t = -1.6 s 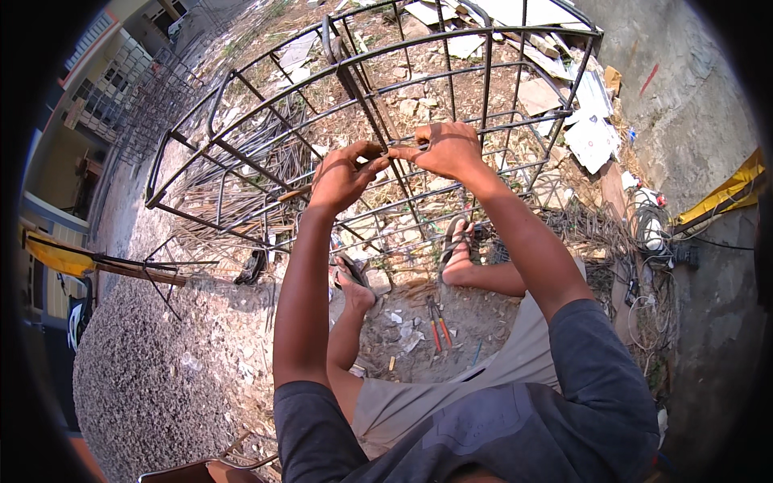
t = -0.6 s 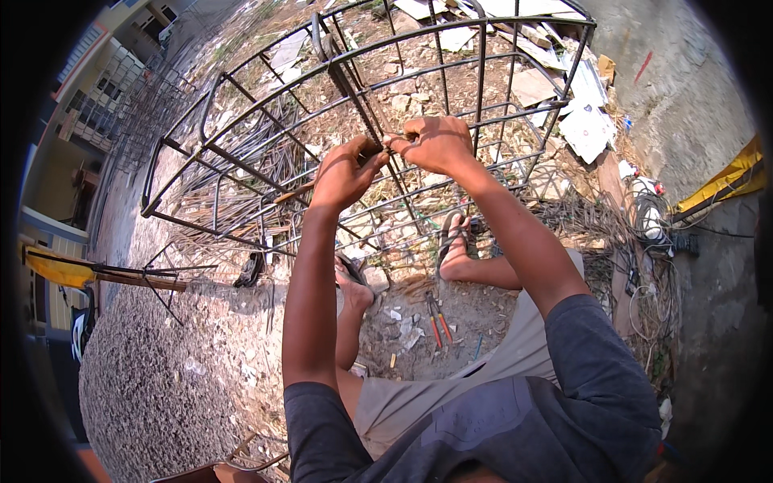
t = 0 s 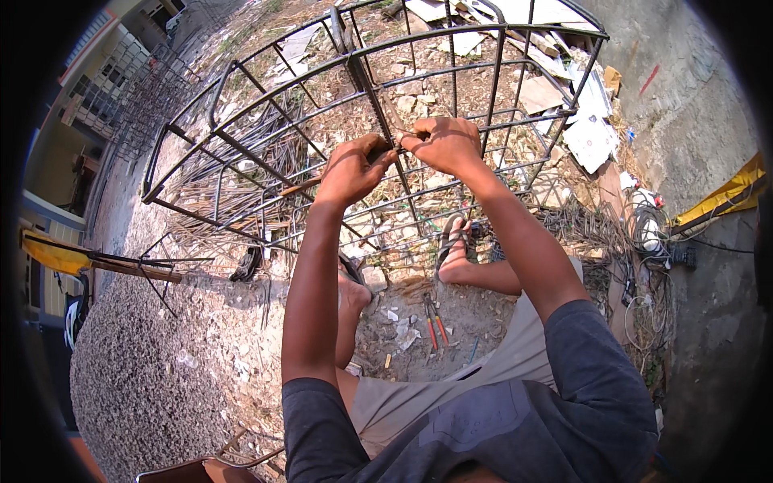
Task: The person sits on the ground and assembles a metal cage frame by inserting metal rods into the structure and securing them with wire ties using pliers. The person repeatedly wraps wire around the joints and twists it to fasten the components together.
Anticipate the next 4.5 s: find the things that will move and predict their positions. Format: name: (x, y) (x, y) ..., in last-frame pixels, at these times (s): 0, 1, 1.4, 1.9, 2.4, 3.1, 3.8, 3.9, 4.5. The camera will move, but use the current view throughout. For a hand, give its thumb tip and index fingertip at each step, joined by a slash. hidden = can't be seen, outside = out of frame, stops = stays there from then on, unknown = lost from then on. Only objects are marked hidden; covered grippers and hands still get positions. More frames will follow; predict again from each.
thin tie wire: (397, 144) (402, 97) (433, 100) (424, 114) (420, 136) (404, 144) (400, 148) (398, 148) (390, 152)
rusty bent metal rod: (307, 186) (310, 183) (333, 175) (328, 179) (320, 180) stops
left hand: (396, 154)/(382, 150) (397, 153)/(382, 154) (422, 151)/(410, 144) (418, 152)/(407, 149) (408, 153)/(400, 149) (398, 158)/(380, 144) (399, 158)/(376, 150) (399, 158)/(376, 151) (386, 154)/(374, 131)
right hand: (406, 140)/(419, 137) (410, 81)/(413, 87) (440, 81)/(445, 81) (429, 83)/(437, 89) (426, 127)/(434, 130) (422, 149)/(411, 142) (403, 141)/(401, 141) (401, 141)/(400, 139) (369, 163)/(408, 129)

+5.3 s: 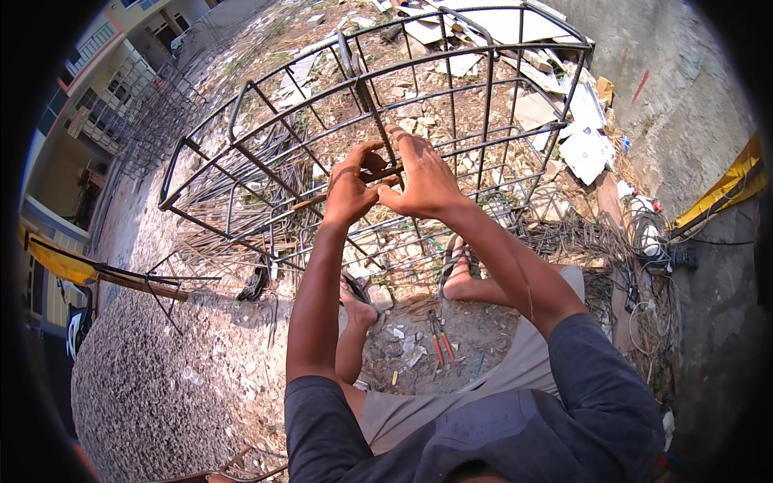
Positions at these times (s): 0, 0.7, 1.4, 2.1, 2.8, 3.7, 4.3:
thin tie wire: (394, 173) (399, 174) (408, 161) (410, 162) (413, 168) (405, 181) (401, 183)
left hand: (390, 181)/(382, 146) (395, 181)/(388, 169) (393, 178)/(385, 166) (399, 174)/(389, 166) (405, 174)/(389, 167) (403, 178)/(391, 171) (395, 177)/(385, 169)
right hand: (386, 187)/(401, 130) (401, 190)/(408, 163) (417, 188)/(429, 173) (414, 183)/(424, 176) (422, 184)/(429, 166) (410, 200)/(409, 180) (404, 200)/(393, 177)

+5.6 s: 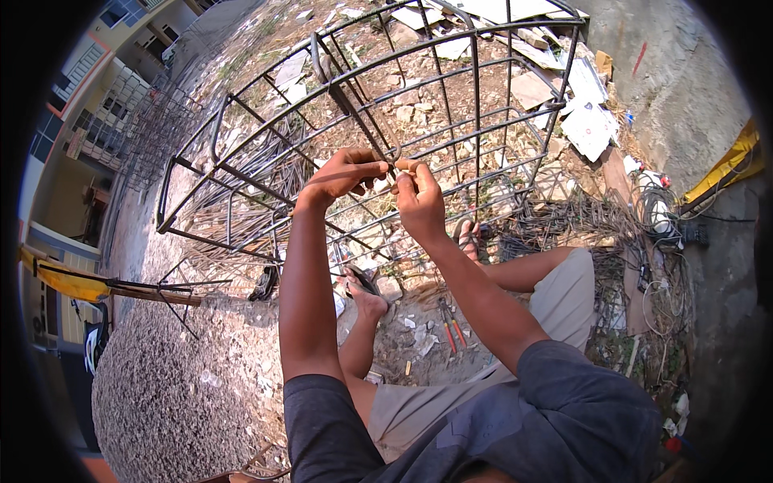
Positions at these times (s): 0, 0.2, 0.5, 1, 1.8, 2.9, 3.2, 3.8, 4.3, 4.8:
orange-handled pliers: (452, 325) (452, 325) (452, 325) (452, 325) (452, 325) (452, 325) (452, 325) (448, 319) (448, 296) (429, 235)
thin tie wire: (394, 170) (393, 173) (393, 173) (395, 179) (384, 180) (399, 220) (405, 266) (397, 174) stops
rusty bent metal rod: (294, 208) (293, 211) (291, 211) hidden hidden (298, 218) (312, 209) (308, 200) (311, 206) (307, 214)
right hand: (401, 176)/(399, 169) (399, 175)/(397, 171) (398, 176)/(394, 172) (393, 192)/(397, 186) (381, 191)/(398, 178) (402, 179)/(394, 182) (410, 218)/(404, 228) (447, 342)/(460, 328) (440, 311)/(442, 314) (429, 250)/(435, 230)

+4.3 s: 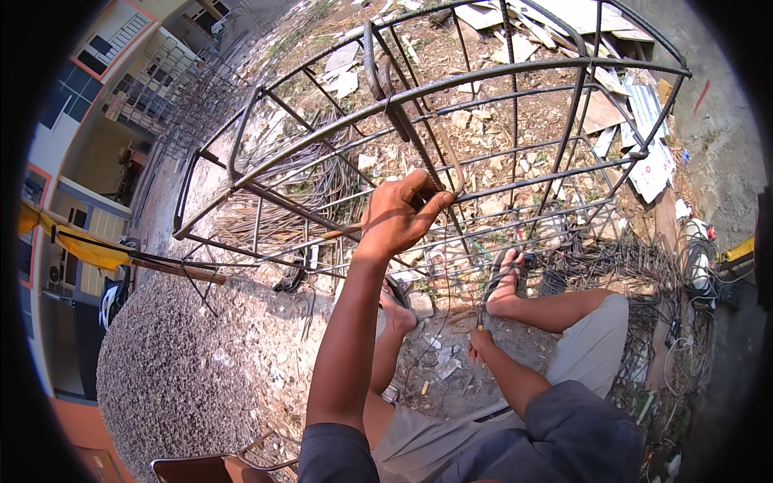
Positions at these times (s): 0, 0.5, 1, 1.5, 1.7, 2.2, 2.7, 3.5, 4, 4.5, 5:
orange-handled pliers: (479, 324) (476, 276) (462, 289) (460, 306) (460, 306) (467, 293) (482, 270) (466, 262) (465, 279) (462, 277) (458, 279)
thin tie wire: (460, 208) (460, 208) (442, 228) (437, 235) (435, 237) (438, 232) (441, 218) (446, 208) (448, 217) (442, 208) (436, 209)
rusty bent metal rod: (347, 231) (340, 237) (346, 243) (340, 248) (341, 252) (339, 251) (343, 242) (346, 240) (347, 244) (346, 233) (342, 237)
left hand: (446, 199)/(427, 197) (431, 199)/(429, 195) (435, 206)/(430, 199) (437, 210)/(431, 203) (434, 213)/(427, 207) (433, 214)/(426, 205) (432, 206)/(426, 198) (435, 206)/(430, 199) (436, 210)/(430, 200) (435, 199)/(431, 189) (432, 201)/(424, 195)
right hand: (468, 335)/(470, 339) (470, 288)/(479, 264) (460, 288)/(471, 252) (471, 284)/(450, 299) (463, 308)/(451, 300) (485, 283)/(462, 307) (492, 285)/(506, 259) (464, 279)/(464, 278) (466, 305)/(471, 284) (469, 285)/(449, 288) (452, 308)/(457, 294)

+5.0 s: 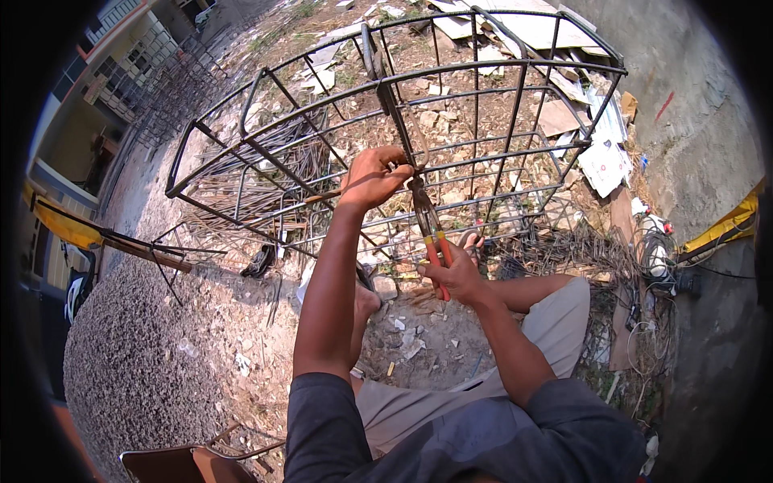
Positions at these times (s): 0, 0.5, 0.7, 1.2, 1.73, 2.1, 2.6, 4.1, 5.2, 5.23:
orange-handled pliers: (431, 233) (434, 231) (432, 228) (431, 239) (446, 247) (435, 213) (451, 238) (447, 186) stops
thin tie wire: (415, 173) (415, 175) (418, 174) (419, 176) (417, 173) (415, 186) (426, 187) (396, 166) (326, 209) (327, 208)
rusty bent metal rod: (329, 196) (329, 198) (331, 196) (330, 198) (329, 195) (329, 198) (329, 198) (329, 198) (354, 184) (355, 182)
left hand: (410, 170)/(403, 166) (411, 172)/(403, 168) (411, 171)/(404, 167) (412, 171)/(403, 167) (405, 171)/(395, 167) (412, 195)/(408, 182) (424, 192)/(413, 185) (383, 154)/(382, 158) (318, 195)/(317, 186) (318, 195)/(317, 186)
right hand: (423, 267)/(428, 257) (429, 247)/(440, 246) (422, 244)/(428, 250) (425, 265)/(422, 249) (441, 270)/(423, 269) (430, 234)/(415, 238) (449, 246)/(439, 225) (392, 176)/(396, 163) (336, 229)/(331, 225) (335, 226)/(330, 224)

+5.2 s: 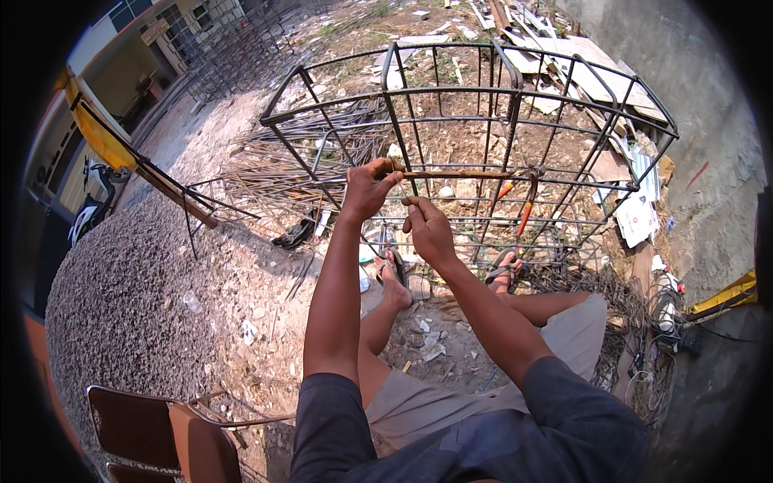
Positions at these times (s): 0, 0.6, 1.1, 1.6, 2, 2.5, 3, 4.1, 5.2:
thin tie wire: (405, 190) (406, 181) (420, 151) (414, 154) (418, 164) (418, 174) (414, 180) (420, 177) (427, 183)
rusty bent metal rod: (435, 174) (438, 173) (424, 174) (434, 175) (427, 177) (419, 176) (438, 176) (443, 173) (434, 182)
left hand: (399, 175)/(398, 168) (401, 174)/(399, 170) (406, 174)/(403, 170) (405, 175)/(402, 168) (405, 177)/(402, 172) (406, 180)/(404, 173) (402, 181)/(401, 170) (405, 179)/(401, 173) (409, 190)/(404, 180)
right hand: (411, 207)/(404, 205) (406, 181)/(403, 188) (431, 142)/(429, 131) (432, 146)/(425, 140) (431, 159)/(435, 156) (435, 175)/(434, 170) (419, 189)/(421, 192) (430, 181)/(431, 182) (448, 176)/(447, 175)

